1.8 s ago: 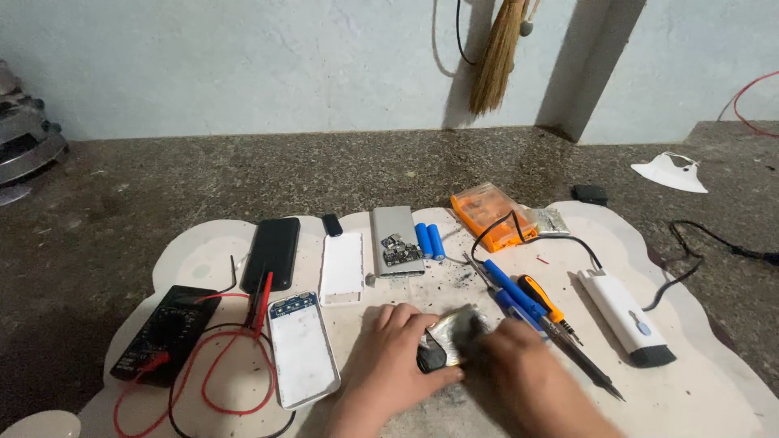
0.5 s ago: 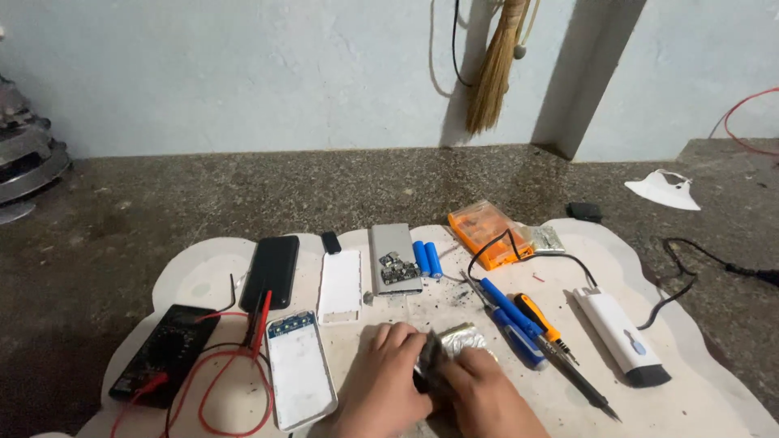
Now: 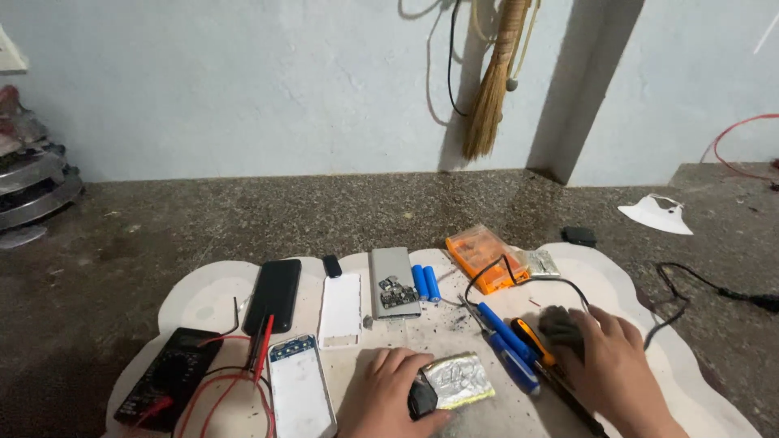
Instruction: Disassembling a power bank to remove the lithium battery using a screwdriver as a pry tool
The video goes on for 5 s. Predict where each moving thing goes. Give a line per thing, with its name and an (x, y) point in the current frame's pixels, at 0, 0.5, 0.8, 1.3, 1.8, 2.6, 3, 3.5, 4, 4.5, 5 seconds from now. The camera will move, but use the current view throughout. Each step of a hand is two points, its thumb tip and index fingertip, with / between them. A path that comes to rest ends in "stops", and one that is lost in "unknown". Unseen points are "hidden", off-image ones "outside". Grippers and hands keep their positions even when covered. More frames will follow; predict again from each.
blue-handled soldering iron: (536, 361) (536, 361) (533, 359) (587, 306) (552, 388) (547, 393) (544, 395) (544, 395) (543, 395) (546, 393) (547, 415)
left hand: (449, 413)/(433, 359) (443, 404)/(429, 360) (444, 404)/(427, 359) (449, 414)/(427, 357) (455, 422)/(424, 373) (381, 378)/(385, 369) (383, 363)/(378, 369) (358, 356)/(367, 352) (385, 373)/(380, 373) (349, 310)/(319, 253) (463, 407)/(434, 366)
right hand: (564, 356)/(572, 320) (547, 380)/(572, 390) (519, 347)/(535, 347) (590, 288)/(591, 295) (559, 382)/(570, 393) (564, 396)/(555, 386) (562, 396)/(556, 387) (561, 397)/(553, 387) (560, 395)/(552, 386) (563, 389)/(556, 385) (558, 400)/(564, 424)

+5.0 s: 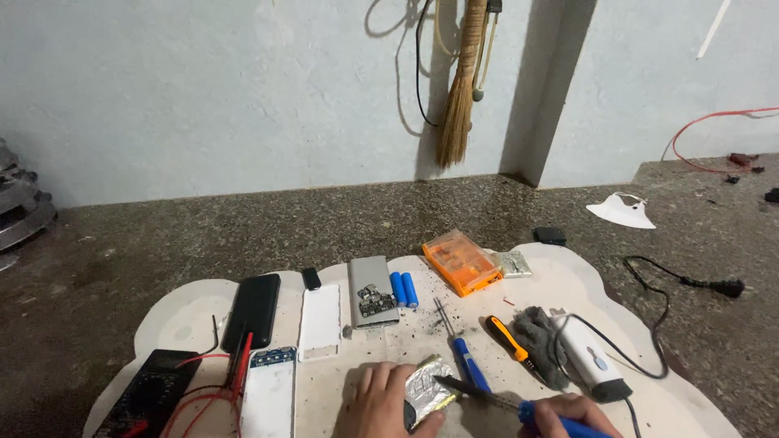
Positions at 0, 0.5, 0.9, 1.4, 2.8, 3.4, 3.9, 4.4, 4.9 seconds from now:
silver lithium pouch battery: (427, 389) (425, 390) (424, 390) (424, 392) (424, 389) (425, 387) (424, 385) (424, 384) (418, 369)
blue-handled soldering iron: (519, 411) (510, 414) (508, 413) (500, 411) (514, 413) (520, 415) (521, 416) (519, 417) (505, 388)
left hand: (442, 411)/(415, 373) (442, 409)/(414, 373) (442, 407)/(413, 375) (441, 411)/(411, 376) (444, 413)/(412, 373) (444, 413)/(412, 371) (442, 412)/(412, 370) (439, 412)/(411, 370) (431, 392)/(406, 353)
right hand: (533, 397)/(540, 419) (526, 405)/(533, 428) (525, 407)/(537, 432) (517, 411)/(528, 430) (530, 402)/(539, 423) (539, 406)/(553, 430) (540, 408)/(550, 434) (536, 407)/(552, 436) (523, 378)/(522, 397)

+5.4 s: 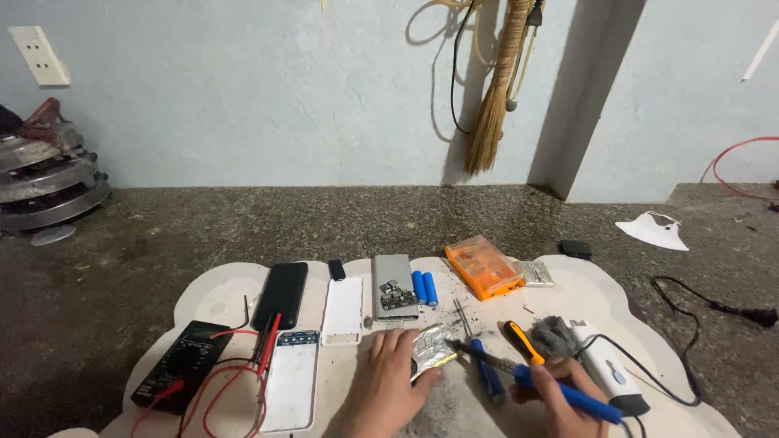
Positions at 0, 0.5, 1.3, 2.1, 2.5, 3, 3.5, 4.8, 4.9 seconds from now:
blue-handled soldering iron: (514, 371) (512, 374) (522, 378) (512, 383) (514, 379) (502, 390) (506, 393) (497, 383) (502, 386)
right hand: (533, 365)/(538, 389) (533, 367)/(536, 392) (543, 371)/(542, 390) (533, 374)/(542, 399) (532, 375)/(539, 396) (523, 380)/(534, 404) stops

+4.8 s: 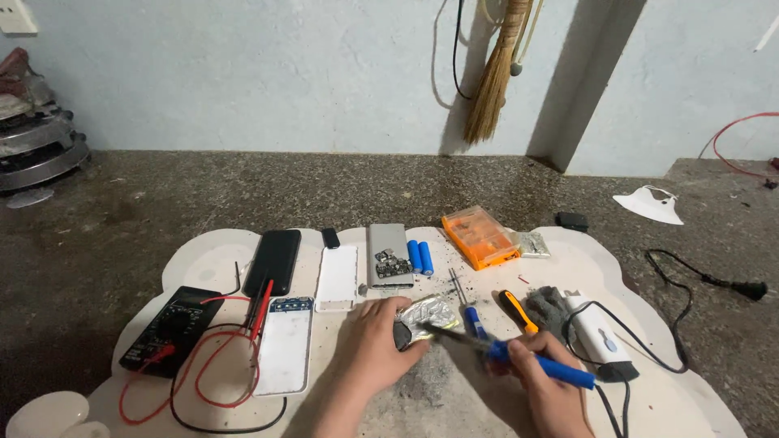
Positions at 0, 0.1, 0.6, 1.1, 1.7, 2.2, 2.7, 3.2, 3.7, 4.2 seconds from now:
blue-handled soldering iron: (489, 348) (494, 351) (502, 348) (501, 347) (502, 347) (503, 343) (509, 343) (514, 333) (473, 283) (479, 293)
right hand: (515, 341)/(519, 359) (516, 340)/(518, 357) (526, 337)/(531, 360) (525, 336)/(530, 360) (529, 337)/(533, 355) (528, 335)/(533, 355) (533, 334)/(541, 358) (535, 324)/(543, 344) (476, 264)/(475, 269) (478, 279)/(484, 288)

